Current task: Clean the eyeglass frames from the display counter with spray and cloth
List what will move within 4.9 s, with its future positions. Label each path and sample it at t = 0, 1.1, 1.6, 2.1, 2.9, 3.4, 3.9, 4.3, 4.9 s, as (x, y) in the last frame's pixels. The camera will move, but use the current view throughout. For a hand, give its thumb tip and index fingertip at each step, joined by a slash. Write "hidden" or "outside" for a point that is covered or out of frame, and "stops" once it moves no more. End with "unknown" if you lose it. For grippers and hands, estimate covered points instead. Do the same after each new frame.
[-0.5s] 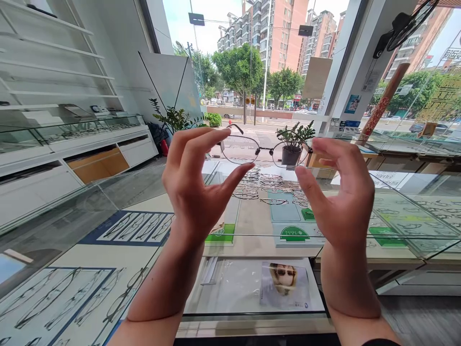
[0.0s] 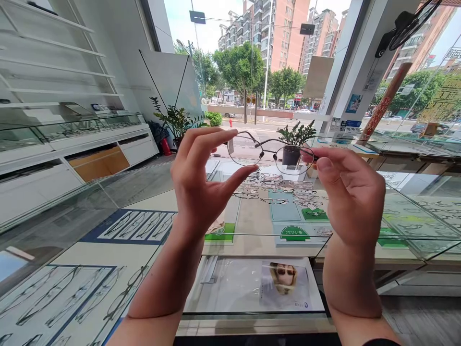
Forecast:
thin black metal eyeglasses: (269, 152) (270, 159) (266, 161) (268, 183) (260, 160) (268, 163) (273, 182) (275, 189) hidden
left hand: (261, 172)/(239, 135) (265, 176)/(246, 136) (263, 175)/(248, 137) (270, 190)/(270, 159) (270, 166)/(262, 172) (263, 168)/(263, 169) (270, 184)/(269, 186) (271, 190)/(270, 192) (273, 188)/(272, 188)
right hand: (316, 161)/(311, 153) (317, 160)/(311, 152) (308, 161)/(302, 154) (276, 183)/(275, 186) (266, 169)/(259, 168) (306, 164)/(306, 173) (346, 203)/(344, 207) stops

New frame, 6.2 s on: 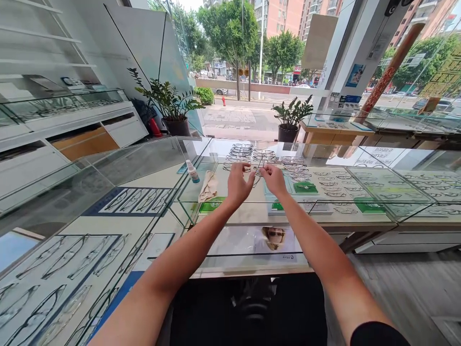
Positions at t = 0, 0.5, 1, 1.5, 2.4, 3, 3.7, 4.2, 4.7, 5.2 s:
thin wire-rimmed eyeglasses: (259, 169) (273, 164) (280, 162) (289, 157) (292, 156) (275, 164) (256, 176) stops
left hand: (255, 175)/(255, 173) (300, 234)/(310, 232) (299, 232)/(307, 225) (294, 224)/(302, 217) (298, 230)/(308, 222) (283, 195)/(275, 195) (254, 172)/(250, 177) (256, 174)/(253, 180) (259, 178)/(252, 182) (258, 178)/(251, 181)
right hand: (261, 168)/(263, 175) (275, 162)/(275, 169) (282, 161)/(282, 168) (286, 160)/(285, 167) (290, 159)/(288, 166) (277, 161)/(279, 169) (259, 173)/(264, 181) (259, 174)/(263, 181) (258, 175)/(262, 182) (258, 177)/(259, 178)

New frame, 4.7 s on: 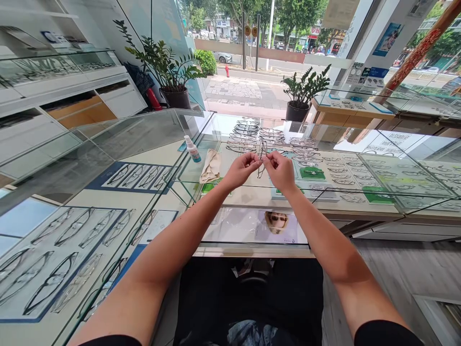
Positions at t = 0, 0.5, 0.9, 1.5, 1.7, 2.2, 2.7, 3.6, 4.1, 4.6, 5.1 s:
thin wire-rimmed eyeglasses: (261, 160) (260, 159) (259, 159) (260, 156) (261, 155) (261, 160) (250, 157) (260, 154) (265, 155) stops
left hand: (265, 161)/(256, 164) (264, 161)/(255, 163) (263, 161)/(254, 164) (259, 161)/(253, 163) (259, 161)/(252, 163) (263, 162)/(255, 165) (254, 150)/(245, 156) (241, 147)/(240, 159) (239, 146)/(235, 159) (214, 127)/(215, 142) (167, 121)/(172, 139)
right hand: (263, 157)/(267, 165) (263, 160)/(264, 161) (264, 160)/(264, 162) (272, 156)/(271, 157) (276, 151)/(278, 146) (271, 158)/(279, 141) (278, 164)/(271, 155) (261, 159)/(261, 154) (263, 157)/(264, 152) stops

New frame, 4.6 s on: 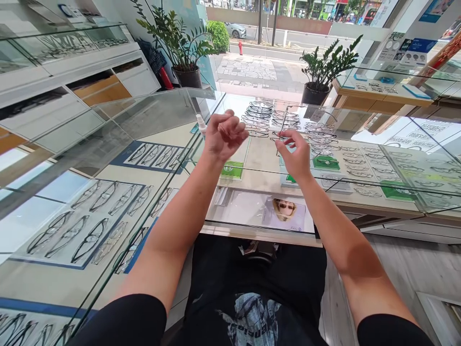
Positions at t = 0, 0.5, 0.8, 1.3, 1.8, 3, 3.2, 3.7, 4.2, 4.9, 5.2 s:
thin wire-rimmed eyeglasses: (279, 136) (280, 138) (281, 139) (283, 139) (284, 140) (272, 154) (273, 154) (279, 147) stops
small spray bottle with blue liquid: (202, 125) (202, 125) (202, 125) (202, 125) hidden (256, 145) (257, 144) (267, 147) (233, 138) (197, 128) (197, 128)
left hand: (226, 104)/(227, 122) (178, 97)/(184, 117) (180, 104)/(185, 120) (182, 105)/(188, 127) unknown
right hand: (276, 141)/(277, 137) (277, 141)/(278, 138) (278, 141)/(279, 138) (279, 142)/(280, 139) (280, 142)/(281, 140) (271, 145)/(270, 151) (271, 145)/(270, 150) (280, 136)/(278, 143) stops

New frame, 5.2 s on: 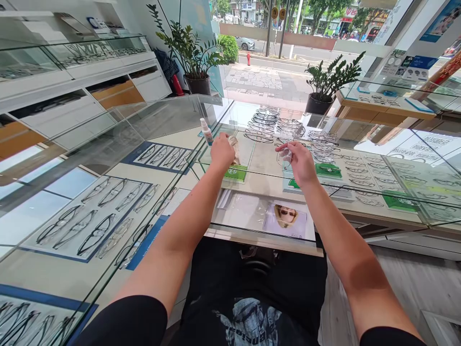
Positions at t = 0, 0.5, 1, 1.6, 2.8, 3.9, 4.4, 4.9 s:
beige cleaning cloth: (233, 150) (236, 152) (249, 150) (271, 157) (273, 165) (272, 144) (276, 152) (282, 155)
left hand: (232, 147)/(230, 139) (232, 133)/(231, 136) (251, 129)/(249, 139) (275, 140)/(264, 152) (275, 158)/(266, 159) (262, 134)/(261, 133) (276, 147)/(268, 143) (286, 155)/(266, 147)
right hand: (286, 142)/(285, 149) (286, 143)/(285, 150) (286, 142)/(285, 150) (286, 139)/(283, 146) (274, 149)/(274, 156) (289, 139)/(285, 144) (287, 140)/(283, 145) (283, 143)/(282, 147)

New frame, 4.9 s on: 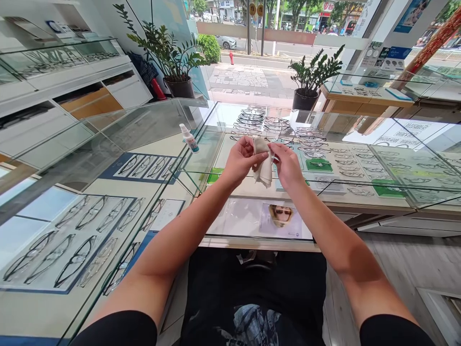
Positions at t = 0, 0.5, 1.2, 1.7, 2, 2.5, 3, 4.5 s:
left hand: (272, 156)/(252, 149) (275, 156)/(262, 161) (271, 158)/(272, 163) (271, 162)/(273, 160) (272, 159)/(272, 167) (270, 163)/(270, 163) (262, 154)/(263, 161) (272, 159)/(272, 163)

